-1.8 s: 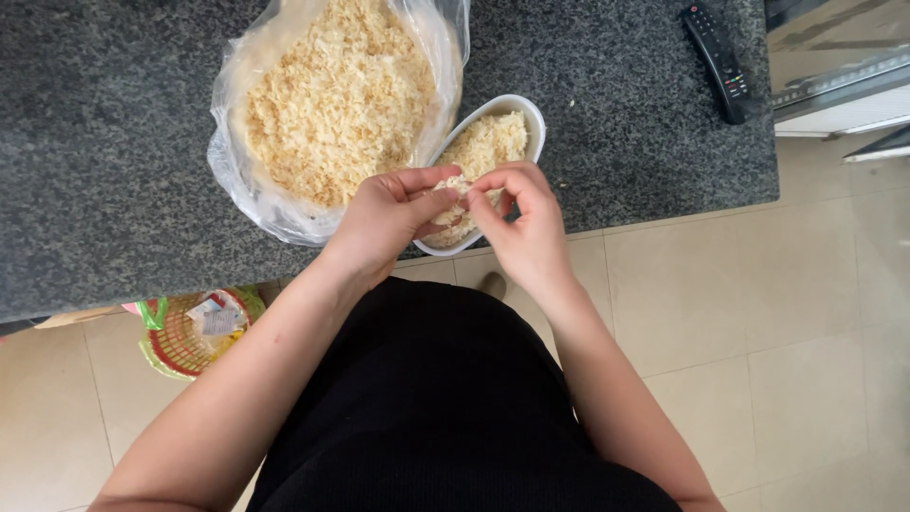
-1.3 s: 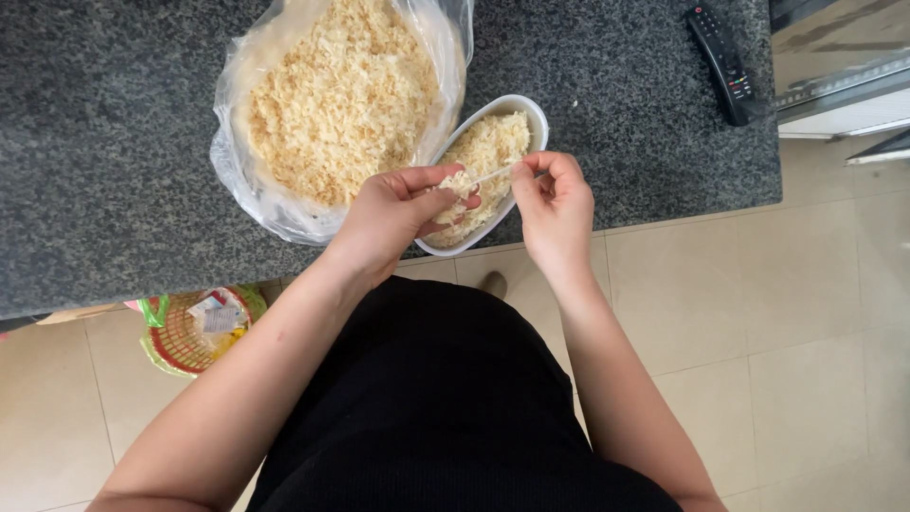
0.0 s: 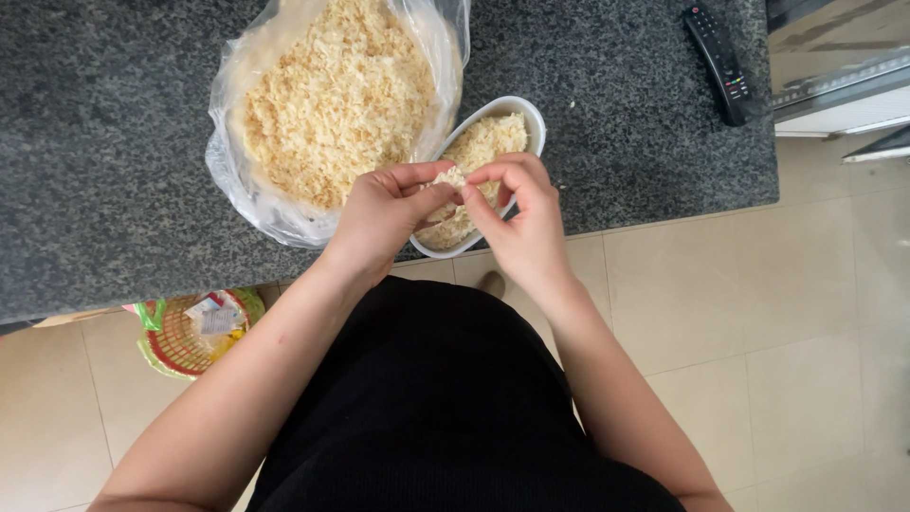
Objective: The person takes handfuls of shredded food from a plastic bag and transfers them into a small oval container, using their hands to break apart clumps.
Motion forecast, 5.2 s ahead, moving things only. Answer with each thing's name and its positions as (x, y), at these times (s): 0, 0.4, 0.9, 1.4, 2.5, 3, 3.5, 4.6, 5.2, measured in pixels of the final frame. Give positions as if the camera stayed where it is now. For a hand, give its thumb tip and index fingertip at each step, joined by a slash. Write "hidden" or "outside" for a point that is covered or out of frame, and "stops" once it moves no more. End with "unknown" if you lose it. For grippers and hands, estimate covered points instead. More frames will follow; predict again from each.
right hand: (466, 192)/(474, 184) (499, 178)/(503, 176) (494, 181)/(502, 178) (487, 183)/(496, 179) (480, 187)/(491, 174) (491, 182)/(499, 179) (493, 178)/(493, 172) (469, 199)/(478, 194) (479, 190)/(491, 182)

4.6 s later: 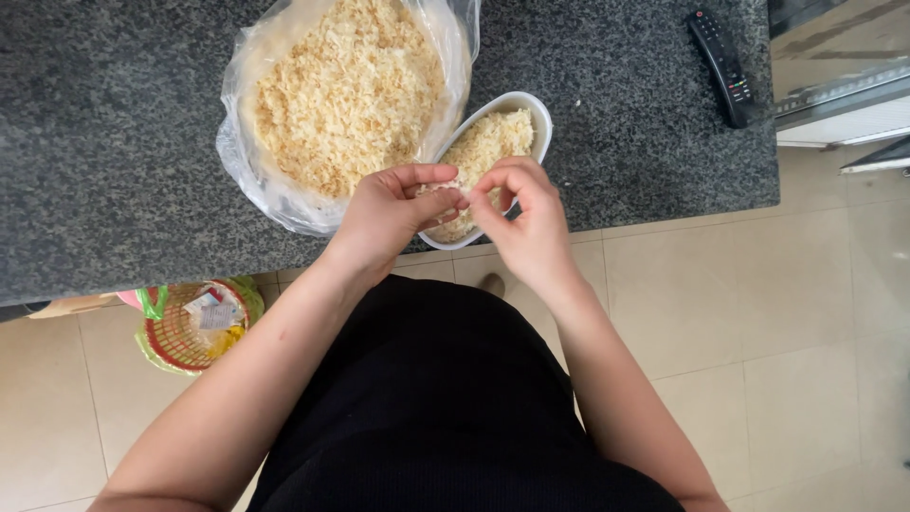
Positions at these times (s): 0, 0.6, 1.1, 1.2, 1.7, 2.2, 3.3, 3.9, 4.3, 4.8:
clump of pale shredded food: (451, 192) (449, 194) (446, 195) (448, 191) (440, 190) (442, 190) (441, 191) (445, 194) (453, 197) (472, 189)
left hand: (451, 195)/(453, 179) (443, 184)/(450, 176) (436, 182)/(446, 154) (439, 203)/(449, 151) (450, 208)/(460, 148) (448, 210)/(457, 145) (446, 212)/(456, 143) (448, 218)/(461, 142) (449, 210)/(458, 147) (460, 192)/(463, 193)
right hand: (475, 198)/(483, 192) (485, 189)/(497, 181) (493, 181)/(502, 166) (478, 193)/(486, 184) (504, 178)/(507, 177) (492, 181)/(500, 179) (499, 185)/(509, 170) (485, 191)/(495, 174) (480, 191)/(484, 186) (487, 192)/(494, 188)

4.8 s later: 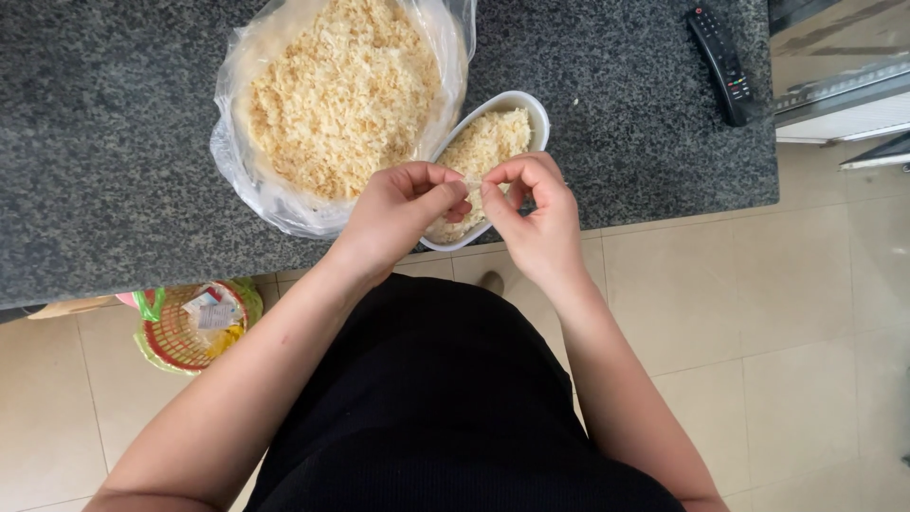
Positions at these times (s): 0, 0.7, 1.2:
clump of pale shredded food: (471, 186) (488, 172) (486, 187)
left hand: (458, 189)/(462, 190) (461, 176)/(466, 183) (475, 201)/(477, 208)
right hand: (486, 189)/(493, 185) (506, 173)/(506, 173) (496, 178)/(493, 179)

